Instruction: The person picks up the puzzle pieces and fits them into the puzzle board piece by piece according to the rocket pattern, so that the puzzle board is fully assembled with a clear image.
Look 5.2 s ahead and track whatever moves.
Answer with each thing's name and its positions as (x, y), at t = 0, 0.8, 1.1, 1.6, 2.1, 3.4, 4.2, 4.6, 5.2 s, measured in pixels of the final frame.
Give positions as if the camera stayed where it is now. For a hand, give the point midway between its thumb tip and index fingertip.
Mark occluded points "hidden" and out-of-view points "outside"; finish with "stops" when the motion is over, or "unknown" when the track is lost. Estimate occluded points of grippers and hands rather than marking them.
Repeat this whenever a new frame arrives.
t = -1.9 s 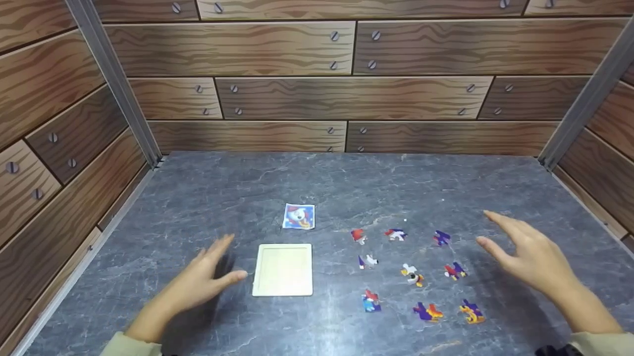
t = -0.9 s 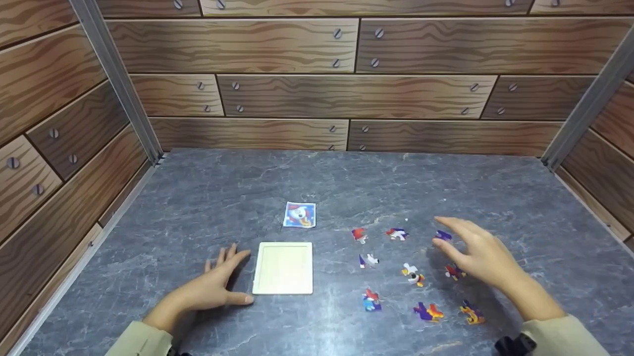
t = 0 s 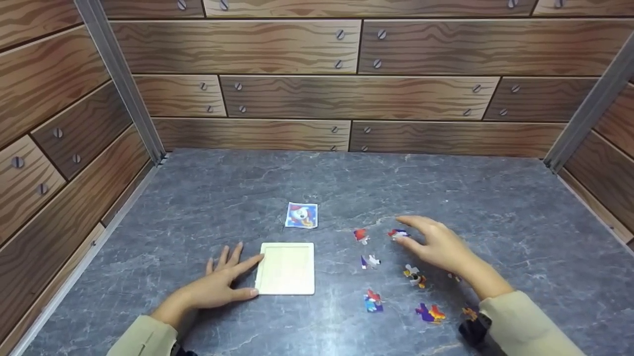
red corner puzzle piece: (362, 235) (362, 235) (362, 235) (360, 235) (359, 234) (332, 235) (300, 242) (284, 246) (273, 250)
right hand: (402, 231) (377, 236) (373, 236) (372, 239) (372, 239) (344, 241) (312, 248) (298, 251) (290, 256)

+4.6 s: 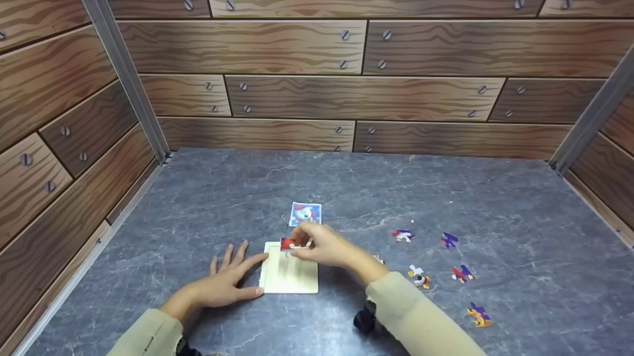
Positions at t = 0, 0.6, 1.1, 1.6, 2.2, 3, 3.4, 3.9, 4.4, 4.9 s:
red corner puzzle piece: (288, 245) (277, 249) stops
right hand: (302, 251) (294, 255) (295, 256) (290, 255) (292, 250) (309, 249) (323, 247) (346, 243) (369, 241) (397, 235)

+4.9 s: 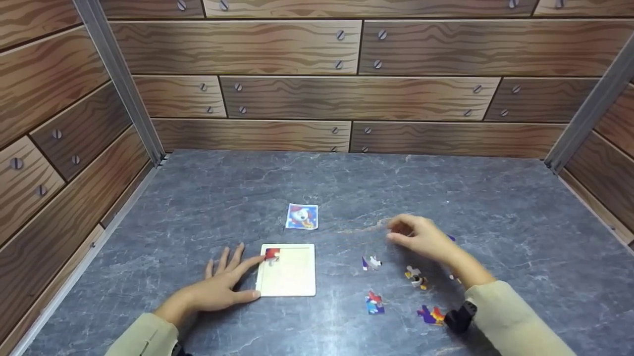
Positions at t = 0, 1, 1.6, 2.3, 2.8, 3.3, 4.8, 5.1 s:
red, white and purple puzzle piece: hidden (400, 236) (400, 237) (400, 230) (398, 229) (391, 226) (330, 231) (317, 235)
right hand: (394, 236) (410, 239) (412, 241) (412, 237) (408, 235) (401, 234) (343, 239) (331, 242)

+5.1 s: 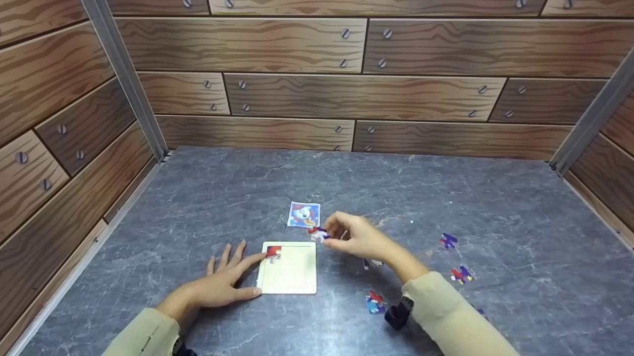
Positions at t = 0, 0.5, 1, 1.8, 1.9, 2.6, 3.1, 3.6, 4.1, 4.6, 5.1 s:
red, white and purple puzzle piece: (319, 233) (294, 234) (284, 239) (287, 248) stops
right hand: (333, 241) (310, 242) (301, 247) (304, 254) (304, 254) (303, 255) (300, 258) (302, 251) (318, 247) (336, 246) (355, 243)

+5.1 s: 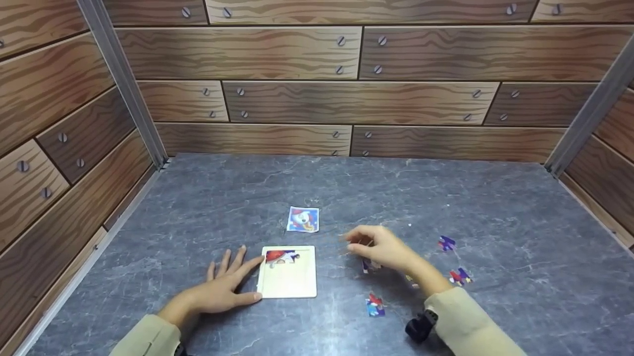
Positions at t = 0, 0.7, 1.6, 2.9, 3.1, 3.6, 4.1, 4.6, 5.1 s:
purple corner puzzle piece: (447, 243) (447, 243) hidden (447, 242) (447, 244) (446, 244) (445, 244) (445, 237) (440, 229)
right hand: (354, 247) (390, 241) (439, 238) (453, 247) (453, 248) (454, 251) (453, 251) (455, 243) (449, 237)

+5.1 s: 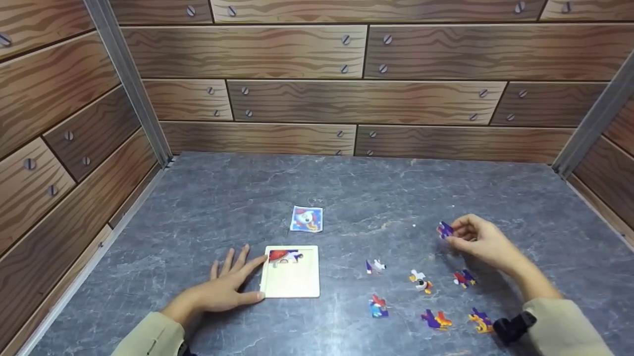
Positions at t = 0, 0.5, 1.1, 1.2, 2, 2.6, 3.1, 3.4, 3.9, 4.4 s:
purple corner puzzle piece: (445, 230) (429, 229) (404, 232) (400, 232) (366, 232) (339, 237) (318, 241) (312, 242) (305, 249) (306, 255)
right hand: (454, 238) (439, 238) (414, 239) (410, 240) (377, 240) (352, 245) (332, 249) (326, 248) (321, 253) (321, 258)

